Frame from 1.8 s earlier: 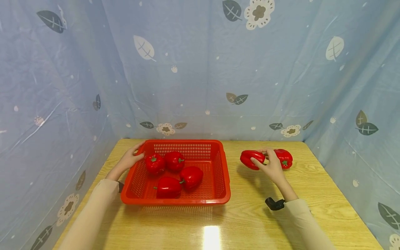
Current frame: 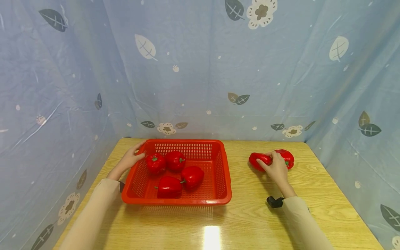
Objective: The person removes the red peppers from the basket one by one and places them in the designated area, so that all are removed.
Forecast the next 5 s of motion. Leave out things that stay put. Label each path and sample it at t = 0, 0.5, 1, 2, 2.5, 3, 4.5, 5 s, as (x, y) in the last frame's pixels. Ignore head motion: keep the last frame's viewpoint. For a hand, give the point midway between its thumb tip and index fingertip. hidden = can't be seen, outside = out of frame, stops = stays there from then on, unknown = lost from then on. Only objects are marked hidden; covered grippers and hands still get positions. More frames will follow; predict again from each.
right hand: (264, 158) (267, 157) (267, 157) (265, 158) (264, 158) (264, 156) (256, 149) (250, 148)

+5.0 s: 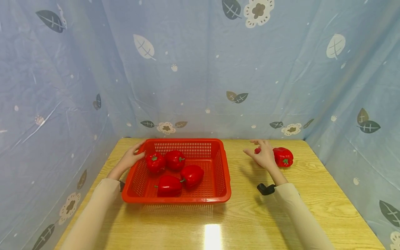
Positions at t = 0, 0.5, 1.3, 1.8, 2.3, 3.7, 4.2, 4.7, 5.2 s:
right hand: (249, 147) (243, 147) (232, 148) (223, 150) (215, 155) (202, 164) (199, 167) (196, 171) (193, 173)

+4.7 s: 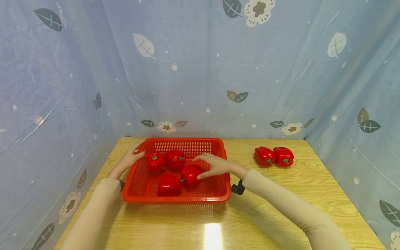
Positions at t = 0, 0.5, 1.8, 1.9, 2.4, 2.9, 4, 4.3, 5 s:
red bell pepper: (192, 175) (192, 175) (192, 175) (192, 175) (193, 174) (193, 173) (194, 167) (196, 165) (203, 160)
right hand: (196, 171) (193, 172) (192, 174) (192, 174) (192, 175) (192, 174) (194, 165) (197, 163) (205, 157)

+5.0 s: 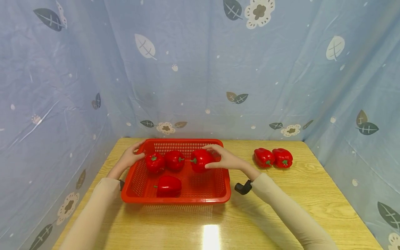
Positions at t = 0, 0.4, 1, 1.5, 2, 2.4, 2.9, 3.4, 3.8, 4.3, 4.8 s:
red bell pepper: (202, 160) (206, 159) (214, 155) (221, 153) (230, 151) (236, 152) (241, 155) (247, 158) (252, 159) (257, 162) (260, 164)
right hand: (205, 158) (210, 157) (217, 153) (226, 151) (235, 150) (241, 151) (248, 154) (254, 156) (259, 157) (264, 160) (267, 163)

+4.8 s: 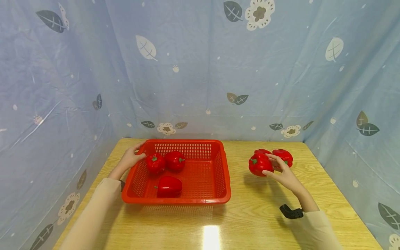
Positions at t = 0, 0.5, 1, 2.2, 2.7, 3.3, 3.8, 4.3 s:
red bell pepper: (261, 165) (266, 167) (273, 170) (291, 176) (294, 176) (297, 176) stops
right hand: (268, 163) (273, 166) (280, 170) (299, 174) (301, 175) (302, 174) (306, 173) (308, 170)

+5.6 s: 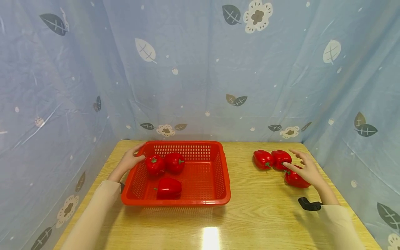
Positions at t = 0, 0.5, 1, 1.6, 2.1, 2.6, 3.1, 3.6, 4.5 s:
right hand: (290, 158) (281, 153) (272, 150) (262, 147) (255, 146) (249, 146) (246, 144) (243, 143) (231, 141)

